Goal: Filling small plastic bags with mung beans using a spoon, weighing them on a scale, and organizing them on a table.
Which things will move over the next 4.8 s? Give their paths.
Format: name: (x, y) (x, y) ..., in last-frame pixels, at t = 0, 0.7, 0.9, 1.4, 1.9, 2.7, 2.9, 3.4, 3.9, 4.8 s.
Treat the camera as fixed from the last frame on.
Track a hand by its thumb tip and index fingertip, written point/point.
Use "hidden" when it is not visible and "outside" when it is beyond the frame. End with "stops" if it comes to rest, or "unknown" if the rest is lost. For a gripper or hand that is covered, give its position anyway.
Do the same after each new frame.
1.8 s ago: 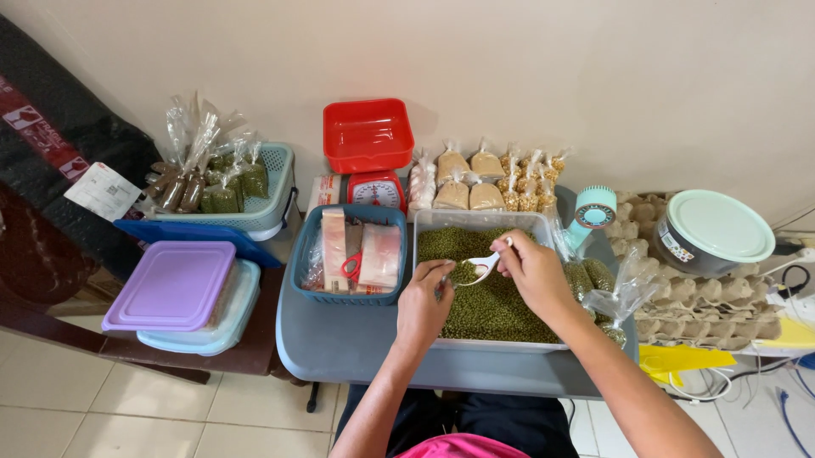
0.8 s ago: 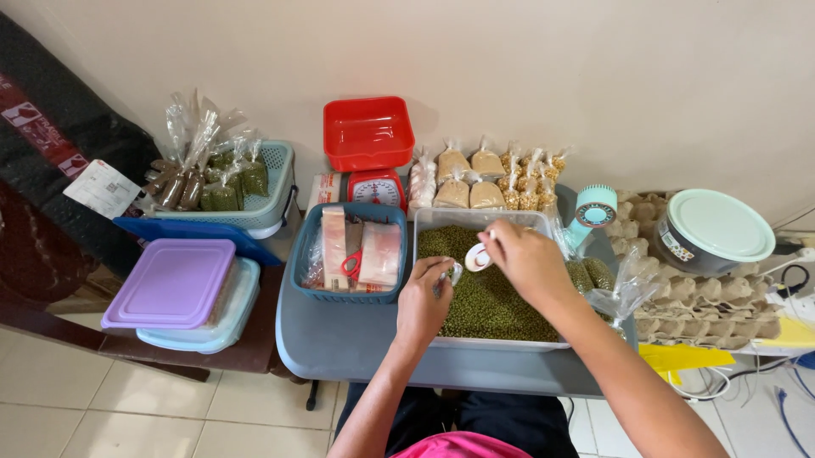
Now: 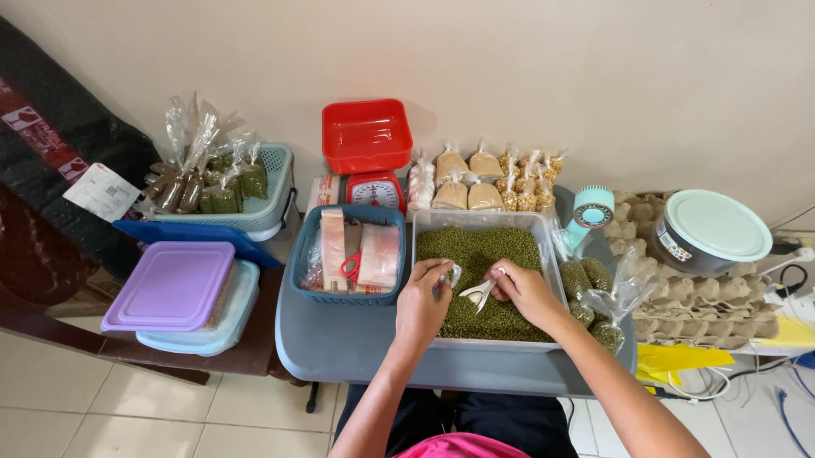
white soup spoon: (483, 293) (494, 272) (489, 266) (473, 266) (460, 267) (510, 283) (498, 294) (494, 288) (488, 264) (452, 269)
right hand: (492, 275)/(488, 282) (530, 244)/(517, 254) (521, 240)/(509, 250) (481, 247)/(486, 250) (463, 256)/(472, 260) (517, 267)/(517, 269) (510, 272)/(507, 282) (525, 257)/(513, 267) (524, 239)/(511, 247) (454, 252)/(467, 257)

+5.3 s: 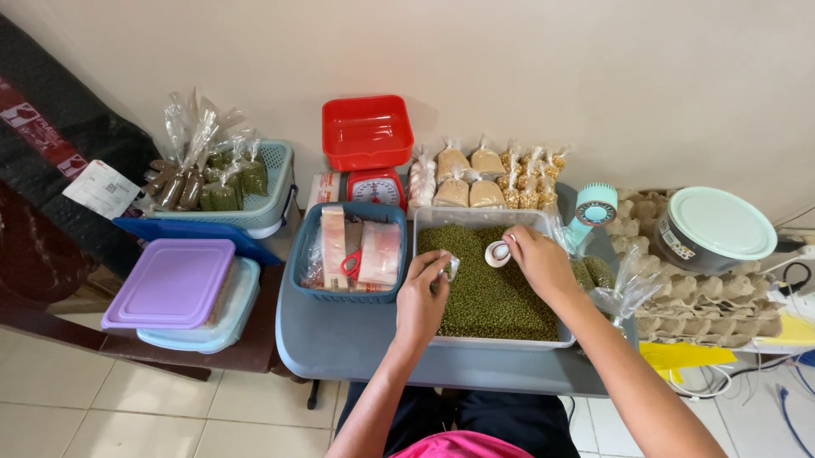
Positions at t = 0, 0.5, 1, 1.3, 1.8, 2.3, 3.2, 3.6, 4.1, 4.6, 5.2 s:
white soup spoon: (499, 252) (480, 287) (495, 268) (490, 259) (473, 260) (457, 263) (524, 300) (520, 299) (516, 280) (492, 295) (499, 254)
small clear bag of mung beans: (448, 274) (450, 276) (449, 276) (448, 276) (441, 276) (441, 273) (452, 265) (441, 215) (446, 247) (451, 267) (450, 269)
left hand: (441, 274)/(448, 254) (441, 276)/(449, 258) (443, 276)/(450, 257) (443, 277)/(450, 259) (444, 274)/(449, 255) (444, 267)/(449, 251) (447, 246)/(451, 239) (437, 199)/(450, 183) (438, 231)/(450, 221) (461, 267)/(458, 248) (447, 253)/(461, 242)
right hand: (503, 240)/(506, 238) (490, 265)/(488, 278) (529, 239)/(515, 249) (526, 231)/(512, 242) (480, 241)/(484, 247) (450, 241)/(465, 243) (549, 283)/(541, 288) (553, 281)/(539, 287) (538, 266)/(531, 269) (513, 270)/(505, 280) (541, 229)/(525, 237)

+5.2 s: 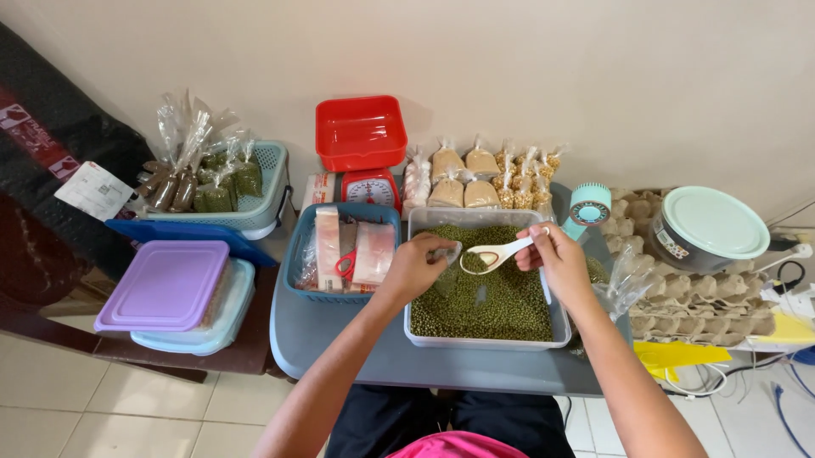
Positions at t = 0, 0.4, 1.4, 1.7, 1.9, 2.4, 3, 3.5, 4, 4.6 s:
white soup spoon: (494, 254) (477, 244) (449, 245) (449, 245) (468, 233) (510, 288) (516, 304) stops
small clear bag of mung beans: (446, 270) (445, 272) (442, 272) (443, 272) (443, 267) (445, 268) (401, 134) (375, 106) (368, 131) (365, 138)
left hand: (443, 254)/(457, 242) (445, 258)/(457, 240) (439, 248)/(444, 238) (439, 249)/(443, 233) (435, 248)/(442, 232) (435, 259)/(445, 231) (367, 125)/(385, 117) (349, 92)/(359, 91) (340, 123)/(340, 115) (351, 139)/(328, 110)
right hand: (536, 230)/(521, 237) (500, 216)/(496, 227) (441, 220)/(453, 220) (442, 220)/(452, 221) (470, 219)/(480, 221) (522, 272)/(527, 275) (536, 292)/(532, 290) stops

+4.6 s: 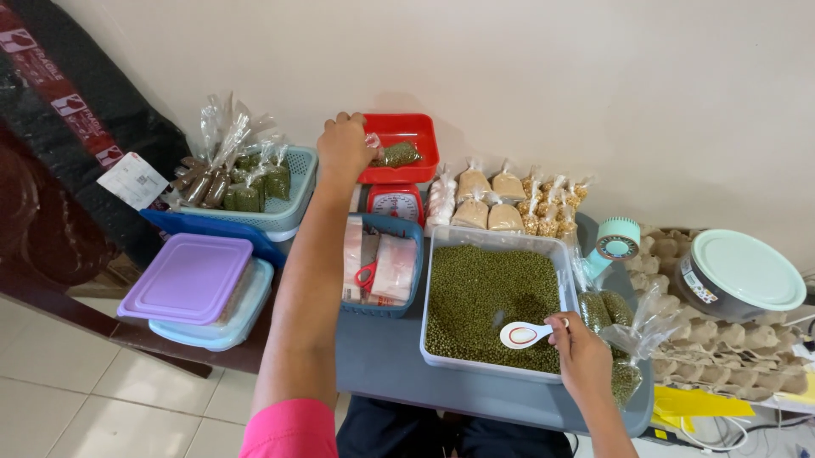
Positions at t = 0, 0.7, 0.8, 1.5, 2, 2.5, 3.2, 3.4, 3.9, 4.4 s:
small clear bag of mung beans: (395, 153) (394, 153) (393, 153) (395, 150) (411, 117) (479, 277) (483, 294) stops
left hand: (381, 153)/(362, 123) (379, 149)/(355, 132) (383, 151)/(356, 130) (355, 133)/(361, 128) (401, 73)/(398, 75) (483, 255)/(471, 245) (496, 273)/(505, 257) (498, 264)/(507, 257) (512, 237)/(494, 242) (522, 231)/(503, 230)
right hand: (555, 323)/(550, 322) (555, 323)/(549, 321) (555, 323)/(550, 322) (555, 323)/(548, 321) (548, 323)/(544, 318) (538, 329)/(542, 329) (468, 314)/(476, 284) (465, 311)/(473, 283) (467, 310)/(473, 282) (487, 260)/(482, 269)

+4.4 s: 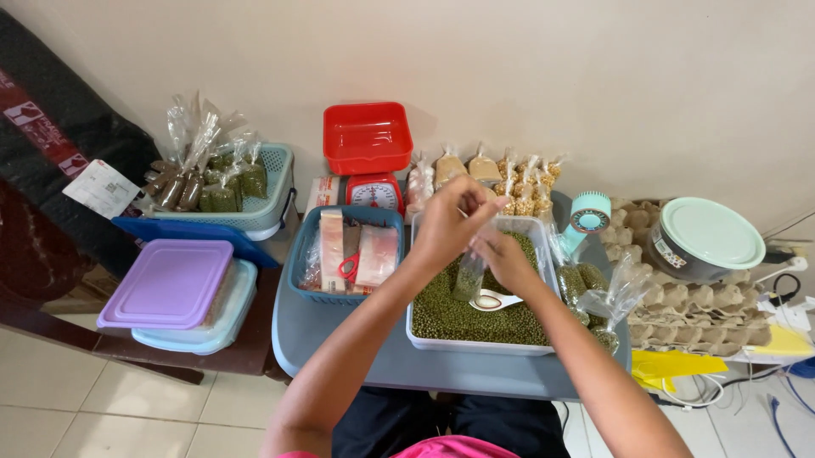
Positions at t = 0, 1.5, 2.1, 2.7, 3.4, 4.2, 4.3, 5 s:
small clear bag of mung beans: (470, 271) (481, 257) (488, 271) (494, 257) (497, 258) (501, 258) (501, 258) (466, 261)
left hand: (502, 208)/(483, 209) (491, 257)/(491, 270) (508, 268)/(507, 282) (508, 258)/(507, 261) (508, 275)/(510, 271) (515, 264)/(513, 276) (513, 262)/(515, 277) (458, 225)/(463, 260)
right hand: (471, 241)/(466, 250) (524, 165)/(497, 189) (514, 168)/(496, 197) (505, 166)/(490, 200) (539, 163)/(521, 196) (516, 164)/(501, 205) (515, 163)/(502, 205) (499, 234)/(504, 222)

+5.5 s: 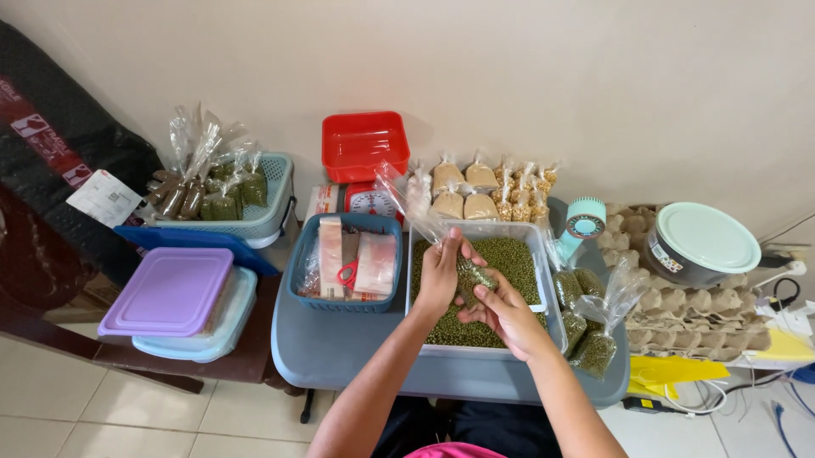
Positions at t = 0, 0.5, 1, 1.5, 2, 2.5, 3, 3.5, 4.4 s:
small clear bag of mung beans: (465, 268) (471, 264) (473, 264) (481, 271) stops
left hand: (451, 228)/(465, 258) (468, 232)/(497, 242) (462, 234)/(489, 249) (470, 243)/(501, 262) (471, 239)/(495, 261) (477, 238)/(504, 256) (470, 240)/(496, 262) (474, 242)/(503, 253) (479, 244)/(505, 255)
right hand: (478, 287)/(470, 276) (495, 283)/(483, 264) (477, 290)/(502, 263) (479, 285)/(493, 273) (518, 266)/(469, 300) (480, 298)/(503, 269) (508, 282)/(482, 278) (480, 301)/(493, 270) (480, 305)/(486, 285)

